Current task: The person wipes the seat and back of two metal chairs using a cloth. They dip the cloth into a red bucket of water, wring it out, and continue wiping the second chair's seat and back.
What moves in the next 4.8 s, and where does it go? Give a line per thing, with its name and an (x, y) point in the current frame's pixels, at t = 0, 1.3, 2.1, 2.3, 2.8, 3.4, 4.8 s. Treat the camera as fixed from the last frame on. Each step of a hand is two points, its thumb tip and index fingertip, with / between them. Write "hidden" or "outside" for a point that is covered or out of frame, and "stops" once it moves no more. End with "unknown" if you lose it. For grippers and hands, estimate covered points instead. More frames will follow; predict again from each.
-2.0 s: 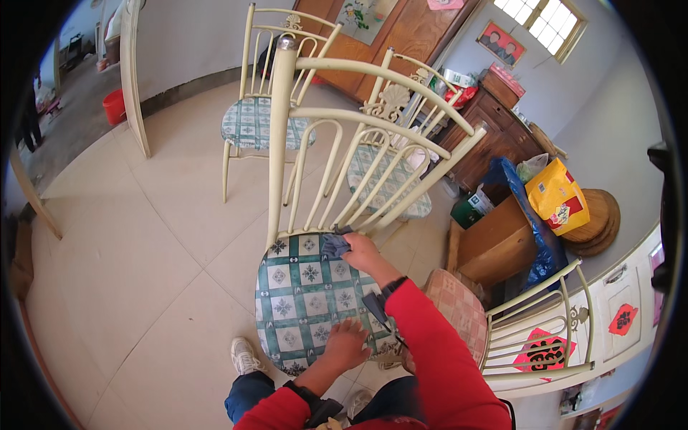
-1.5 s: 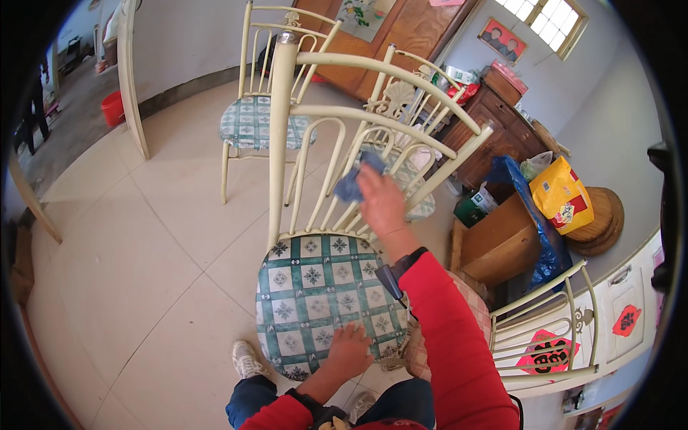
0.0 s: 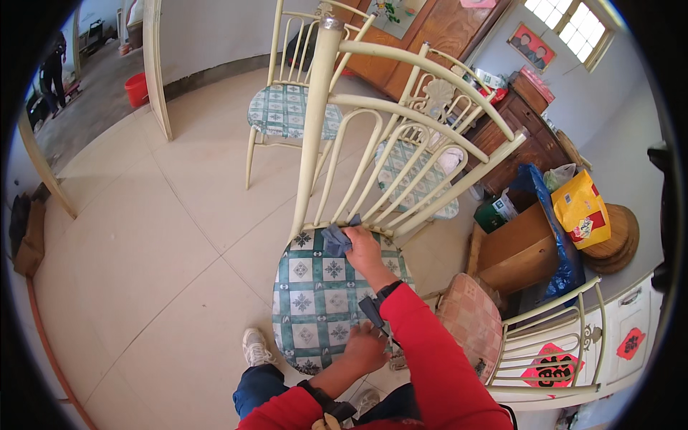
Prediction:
blue-gray cloth: (339, 238) (353, 198) (317, 215) (315, 220) (343, 132) (318, 206) (328, 233)
left hand: (388, 356)/(383, 339) (388, 356)/(385, 341) (395, 356)/(395, 329) (392, 354)/(392, 333) (388, 354)/(387, 339) (392, 349)/(391, 329) (386, 353)/(388, 330)
right hand: (350, 246)/(344, 231) (345, 201)/(347, 189) (314, 216)/(319, 199) (316, 225)/(318, 206) (329, 129)/(334, 121) (310, 212)/(315, 199) (331, 237)/(335, 222)

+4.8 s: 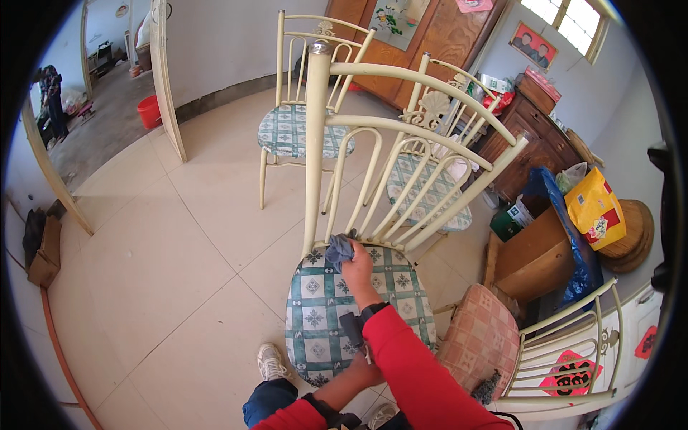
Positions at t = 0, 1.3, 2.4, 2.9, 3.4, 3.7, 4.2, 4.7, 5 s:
blue-gray cloth: (340, 250) (364, 252) (370, 241) (356, 245) (362, 261) (347, 242) (348, 258) (335, 247) (335, 258)
left hand: (397, 367)/(400, 344) (400, 363)/(393, 348) (402, 367)/(399, 350) (400, 375)/(398, 356) (401, 373)/(400, 355) (402, 374)/(398, 359) (402, 377)/(399, 360) (396, 372)/(391, 363) (397, 374)/(390, 364)
right hand: (343, 254)/(346, 239) (361, 254)/(365, 239) (367, 250)/(379, 228) (366, 240)/(361, 229) (366, 254)/(361, 246) (359, 241)/(360, 226) (357, 258)/(351, 247) (343, 247)/(339, 232) (345, 263)/(339, 250)

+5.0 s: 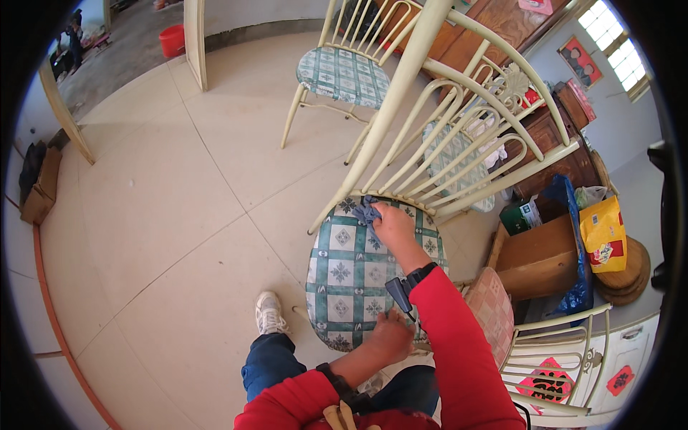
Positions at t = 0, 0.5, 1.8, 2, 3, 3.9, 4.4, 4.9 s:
blue-gray cloth: (367, 212) (352, 202) (369, 200) (368, 201) (384, 223) (402, 228) (406, 211) (428, 223)
right hand: (377, 219)/(372, 204) (360, 202)/(358, 188) (379, 197)/(379, 183) (377, 202)/(376, 188) (391, 224)/(390, 211) (406, 224)/(406, 213) (413, 211)/(411, 202) (429, 223)/(432, 212)

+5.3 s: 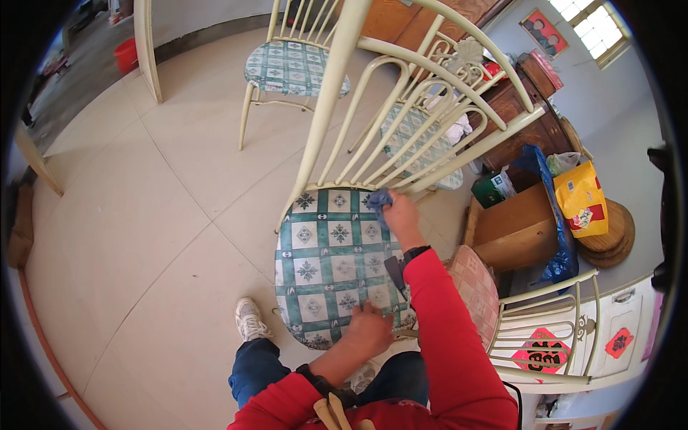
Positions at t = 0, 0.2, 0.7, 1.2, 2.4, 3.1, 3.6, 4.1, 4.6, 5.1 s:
blue-gray cloth: (380, 204) (384, 217) (391, 203) (423, 209) (433, 299) (400, 294) (388, 285) (385, 292) (387, 294) (390, 296)
left hand: (389, 338)/(387, 316) (388, 338)/(387, 316) (387, 339)/(386, 319) (387, 339)/(385, 319) (401, 322)/(396, 299) (400, 311)/(389, 294) (379, 284)/(378, 277) (371, 279)/(369, 270) (387, 289)/(383, 273) (397, 301)/(396, 283)
right hand: (387, 206)/(388, 194) (388, 217)/(389, 205) (397, 201)/(400, 191) (421, 207)/(421, 203) (432, 295)/(433, 287) (408, 302)/(414, 284) (416, 302)/(419, 285) (407, 302)/(406, 289) (403, 299)/(400, 293) (406, 301)/(401, 295)

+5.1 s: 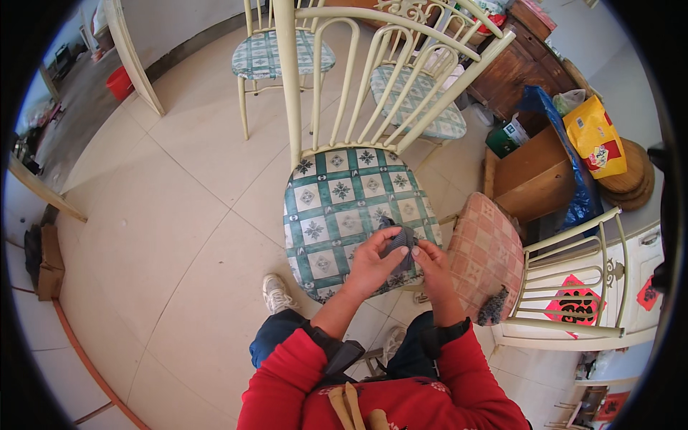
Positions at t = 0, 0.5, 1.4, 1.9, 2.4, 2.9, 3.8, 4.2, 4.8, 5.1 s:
blue-gray cloth: (398, 245) (416, 239) (416, 224) (364, 227) (405, 259) (403, 255) (386, 239) (310, 155) (456, 208) (400, 163)
steel wool scourer: (493, 306) (493, 306) (493, 306) (493, 306) (493, 306) (491, 305) (496, 275) stops
left hand: (403, 248)/(400, 231) (400, 241)/(398, 234) (392, 231)/(393, 227) (373, 221)/(376, 221) (413, 268)/(406, 266) (412, 267)/(404, 264) (397, 237)/(402, 238) (408, 289)/(403, 274) stops
right hand: (415, 249)/(411, 245) (440, 228)/(438, 222) (451, 206)/(444, 202) (388, 247)/(387, 234) (490, 272)/(505, 261) (490, 300)/(499, 294) (396, 242)/(397, 226) (332, 164)/(315, 154) (451, 187)/(448, 185) (409, 163)/(406, 149)

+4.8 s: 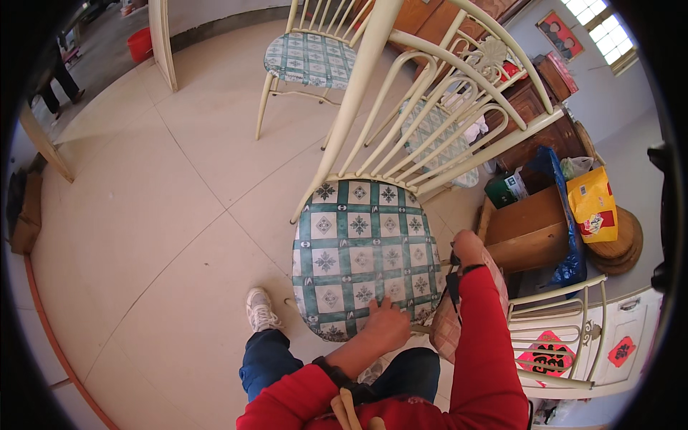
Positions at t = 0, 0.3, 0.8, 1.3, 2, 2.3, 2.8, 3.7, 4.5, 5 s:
blue-gray cloth: (456, 256) (414, 203) (433, 251) (396, 339) (393, 184) (368, 192) (371, 204) (351, 192) (335, 195) (322, 196)
left hand: (404, 330)/(401, 318) (403, 332)/(401, 315) (402, 328)/(400, 312) (402, 321)/(402, 306) (397, 323)/(395, 306) (399, 322)/(394, 309) (400, 323)/(396, 309) (401, 324)/(396, 311) (403, 321)/(404, 303) (407, 327)/(410, 304)
right hand: (456, 235)/(452, 232) (423, 206)/(422, 191) (438, 257)/(436, 245) (407, 338)/(402, 327) (395, 183)/(401, 169) (372, 181)/(380, 171) (372, 188)/(374, 177) (359, 184)/(364, 172) (340, 186)/(345, 174) (327, 188)/(328, 175)

